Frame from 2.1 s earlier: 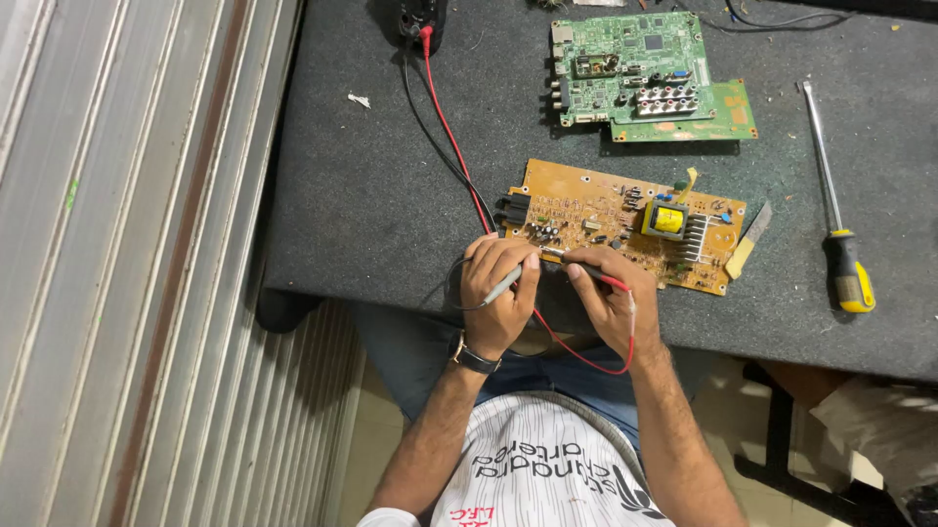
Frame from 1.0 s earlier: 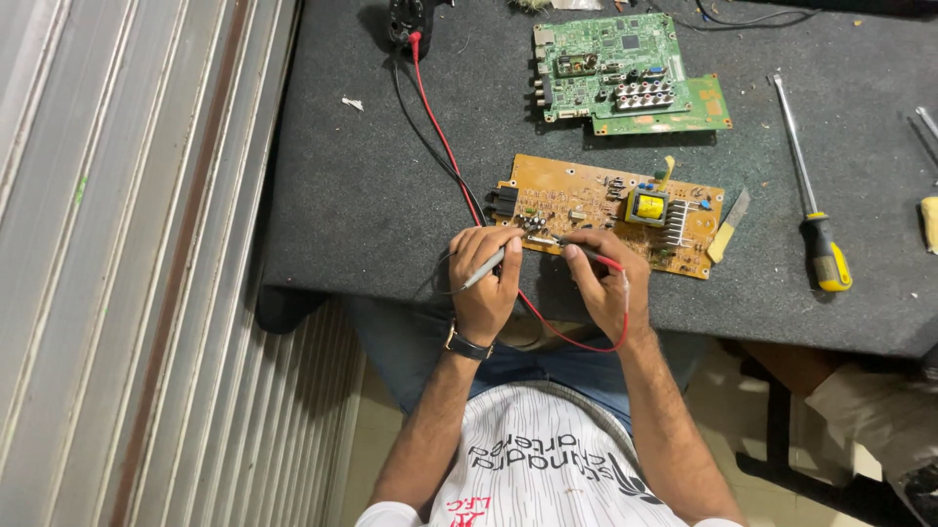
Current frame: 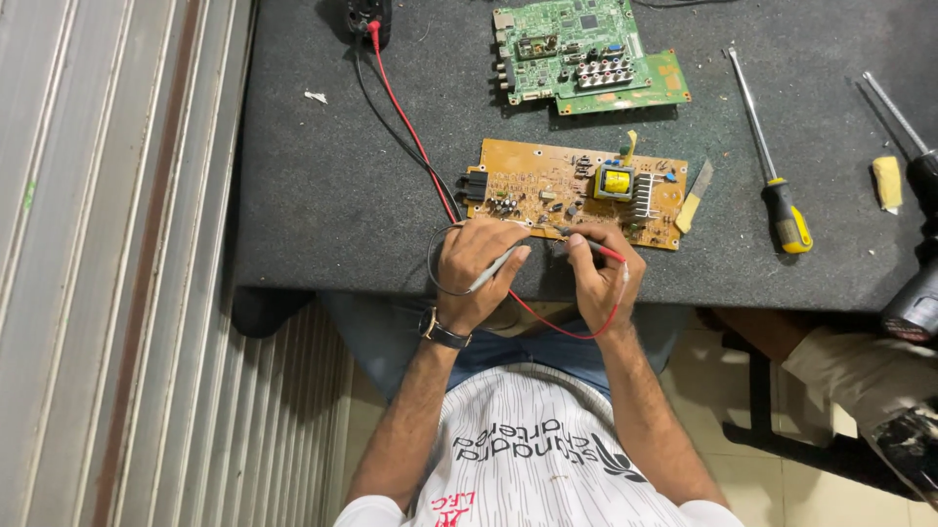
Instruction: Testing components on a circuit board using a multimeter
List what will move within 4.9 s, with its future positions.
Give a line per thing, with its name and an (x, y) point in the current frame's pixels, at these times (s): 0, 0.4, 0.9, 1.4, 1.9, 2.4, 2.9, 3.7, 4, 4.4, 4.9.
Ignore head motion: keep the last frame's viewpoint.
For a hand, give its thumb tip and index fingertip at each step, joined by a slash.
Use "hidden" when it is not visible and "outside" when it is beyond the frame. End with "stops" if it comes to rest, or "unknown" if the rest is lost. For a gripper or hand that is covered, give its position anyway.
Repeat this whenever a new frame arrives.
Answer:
grey multimeter probe: (495, 265) (497, 265) (498, 266) (499, 264) (499, 261) (499, 259) (492, 256) (517, 255) stops
red multimeter probe: (595, 246) (606, 254) (598, 255) (581, 254) (577, 253) (577, 242) (601, 250) (592, 248) (587, 248) (583, 247) (579, 248)
left hand: (528, 248)/(531, 232) (530, 248)/(530, 231) (534, 249)/(535, 234) (532, 249)/(531, 234) (529, 245)/(530, 231) (528, 245)/(529, 231) (531, 242)/(529, 228) (552, 244)/(549, 228) (548, 241)/(546, 224) stops
right hand: (575, 233)/(571, 229) (588, 241)/(586, 236) (576, 240)/(572, 232) (562, 244)/(558, 235) (556, 239)/(550, 228) (558, 231)/(555, 218) (585, 240)/(579, 224) (574, 242)/(573, 225) (570, 243)/(570, 226) stops

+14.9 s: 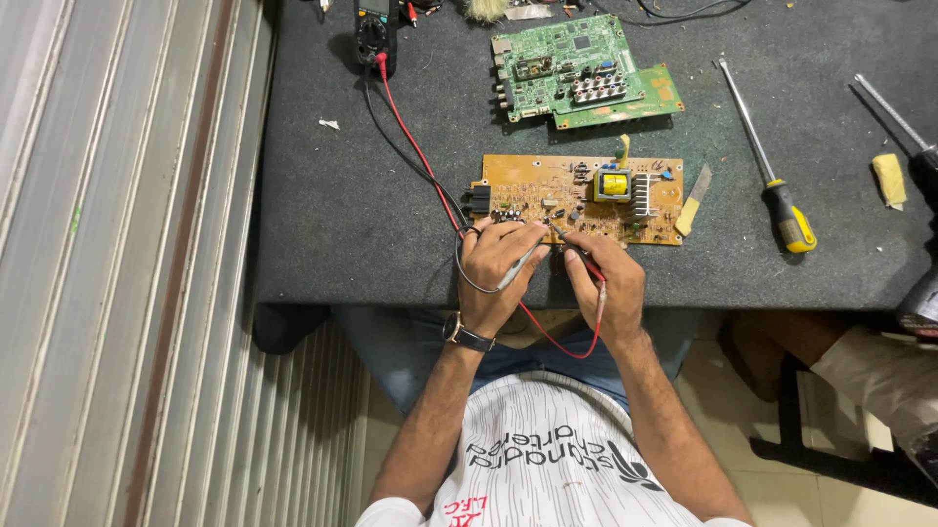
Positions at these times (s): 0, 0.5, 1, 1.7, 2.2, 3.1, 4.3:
grey multimeter probe: (517, 266) (498, 272) (539, 260) (524, 258) stops
red multimeter probe: (582, 256) (566, 260) (609, 255) (588, 250) stops
left hand: (549, 250)/(548, 228) (530, 251)/(532, 232) (573, 244)/(575, 228) (554, 241)/(555, 222) stops
right hand: (569, 251)/(564, 236) (552, 252)/(549, 236) (592, 250)/(588, 233) (576, 246)/(570, 231) stops

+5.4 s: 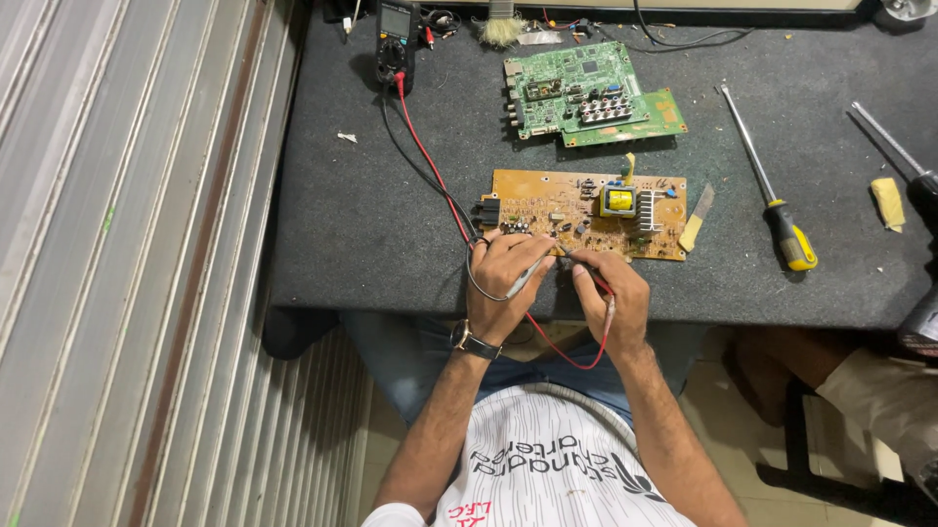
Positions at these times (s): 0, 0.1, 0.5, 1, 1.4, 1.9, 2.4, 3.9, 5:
red multimeter probe: (591, 271) (591, 271) (592, 272) (599, 273) (620, 286) (611, 286) (608, 284) (612, 285) (589, 275)
right hand: (577, 267)/(573, 254) (576, 268)/(572, 254) (578, 263)/(574, 249) (584, 262)/(580, 251) (610, 274)/(605, 262) (597, 265)/(598, 257) (599, 267)/(598, 257) (602, 266)/(599, 255) (573, 264)/(568, 252)

